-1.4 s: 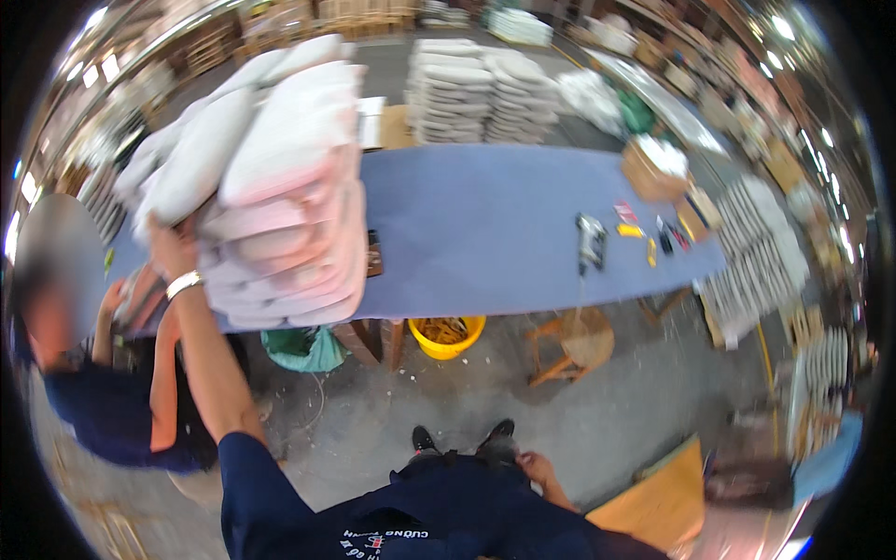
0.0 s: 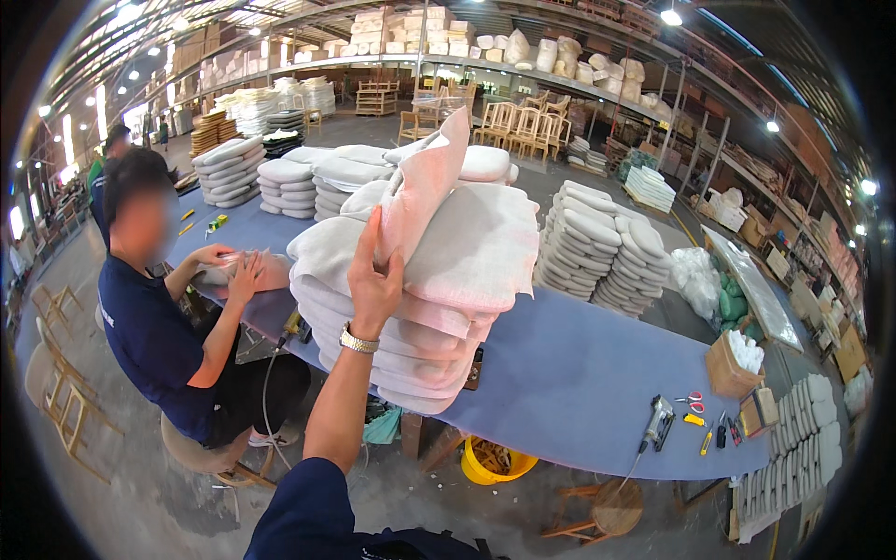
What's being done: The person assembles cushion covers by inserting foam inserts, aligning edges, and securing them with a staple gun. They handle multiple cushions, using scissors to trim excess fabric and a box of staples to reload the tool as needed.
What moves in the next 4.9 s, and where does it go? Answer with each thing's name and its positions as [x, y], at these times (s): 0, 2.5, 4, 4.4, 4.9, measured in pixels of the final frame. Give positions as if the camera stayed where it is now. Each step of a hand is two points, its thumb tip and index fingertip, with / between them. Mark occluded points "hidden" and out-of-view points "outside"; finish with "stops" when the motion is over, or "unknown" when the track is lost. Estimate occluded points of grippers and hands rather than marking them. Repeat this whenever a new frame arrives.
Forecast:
yellow-handled screwdriver: [707, 440] [707, 440] [734, 445] [735, 413] [690, 443]
left hand: [397, 253]/[375, 208] outside [730, 456]/[726, 448] [739, 416]/[731, 409] [692, 450]/[686, 457]
right hand: [509, 548]/[507, 552] outside [745, 430]/[739, 431] [740, 419]/[736, 426] [759, 435]/[756, 434]

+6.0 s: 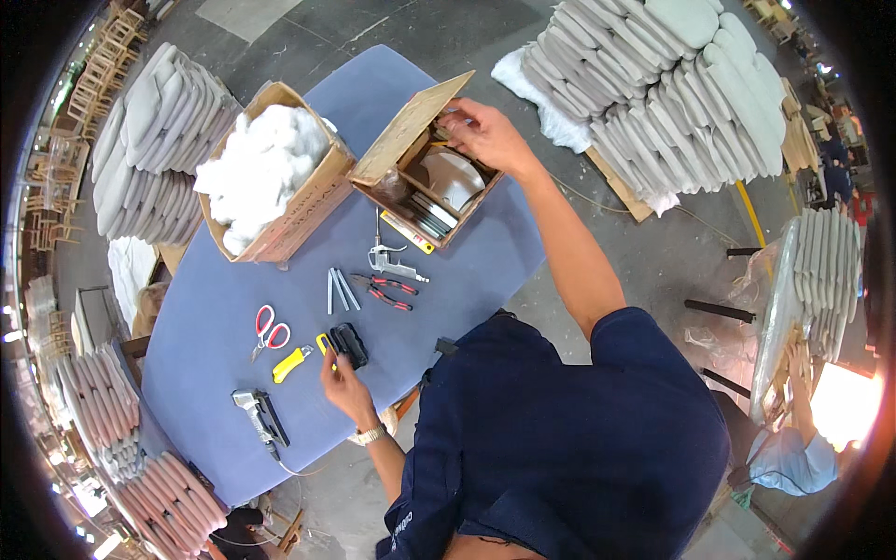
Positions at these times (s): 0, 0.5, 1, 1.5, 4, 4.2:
white face mask: [451, 175] [440, 192] [442, 174] [445, 175] hidden hidden
left hand: [343, 357]/[327, 348] [375, 172]/[346, 141] [343, 176]/[305, 152] [412, 185]/[394, 146] unknown
right hand: [447, 125]/[439, 109] [437, 181]/[415, 176] [446, 199]/[441, 194] [462, 182]/[436, 151] unknown

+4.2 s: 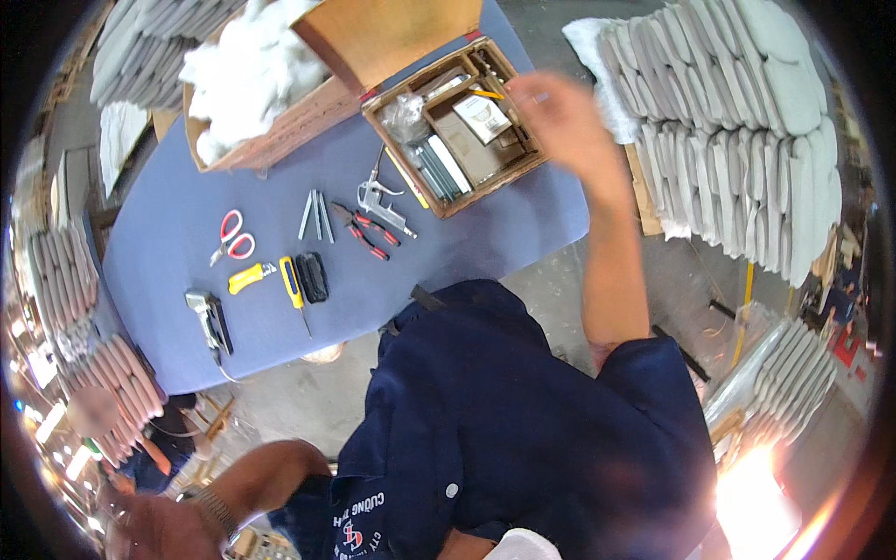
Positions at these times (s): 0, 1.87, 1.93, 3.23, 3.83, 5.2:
thin yellow pencil: [487, 94] [487, 94] [487, 94] [516, 84] hidden [519, 111]
left hand: outside/[119, 550] [391, 306]/[376, 261] [391, 307]/[376, 262] [396, 316]/[381, 277] [374, 315]/[358, 283] [368, 319]/[351, 286]
right hand: [526, 104]/[522, 87] [442, 124]/[447, 125] [442, 121]/[447, 120] [510, 92]/[523, 82] [476, 125]/[476, 108] [461, 137]/[463, 140]

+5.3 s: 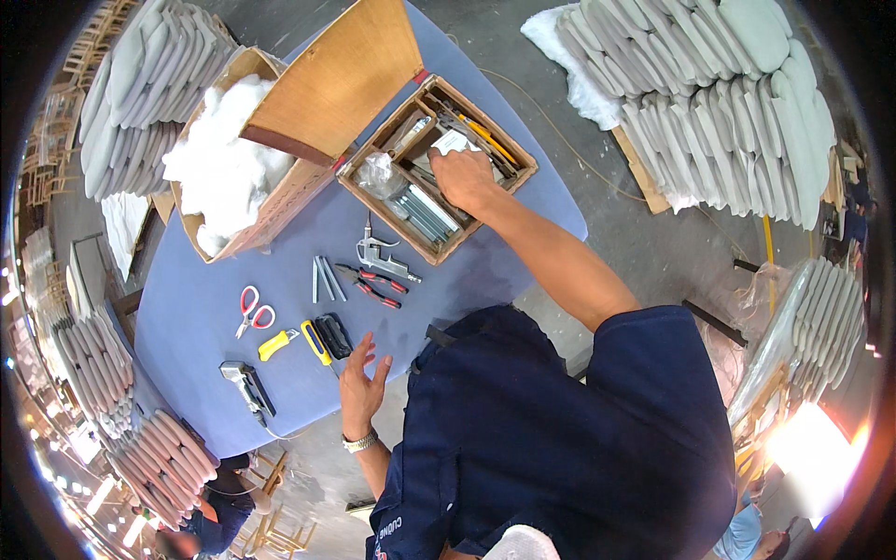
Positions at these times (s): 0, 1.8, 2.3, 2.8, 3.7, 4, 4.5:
right hand: [440, 167]/[443, 168] [431, 164]/[430, 166] [429, 157]/[429, 159] [422, 161]/[425, 163] [434, 175]/[437, 176] stops

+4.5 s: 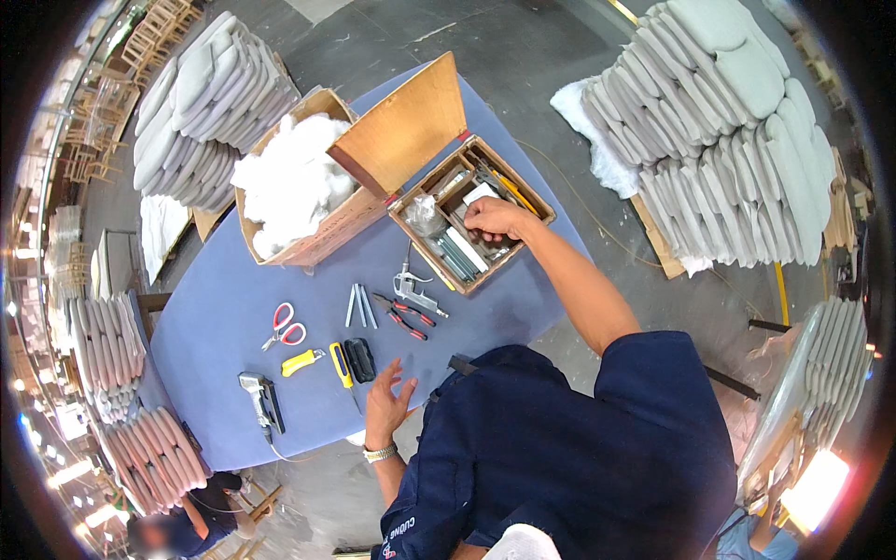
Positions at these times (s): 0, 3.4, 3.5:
left hand: [416, 383]/[398, 360] [412, 406]/[414, 406] [413, 408]/[415, 409]
right hand: [466, 226]/[466, 228] [441, 345]/[441, 342] [440, 344]/[439, 342]

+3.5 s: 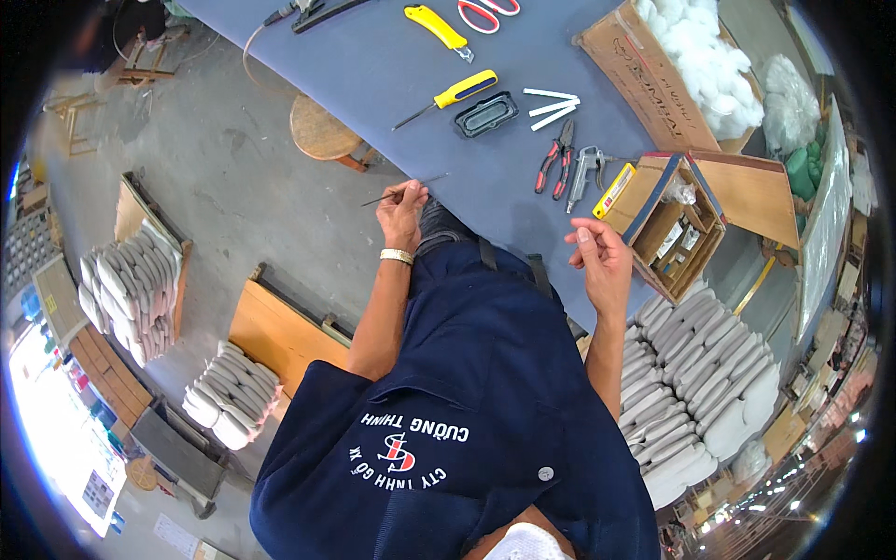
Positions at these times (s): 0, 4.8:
thin metal rod: [403, 190] [557, 198]
right hand: [582, 229]/[574, 222] [540, 204]/[535, 206]

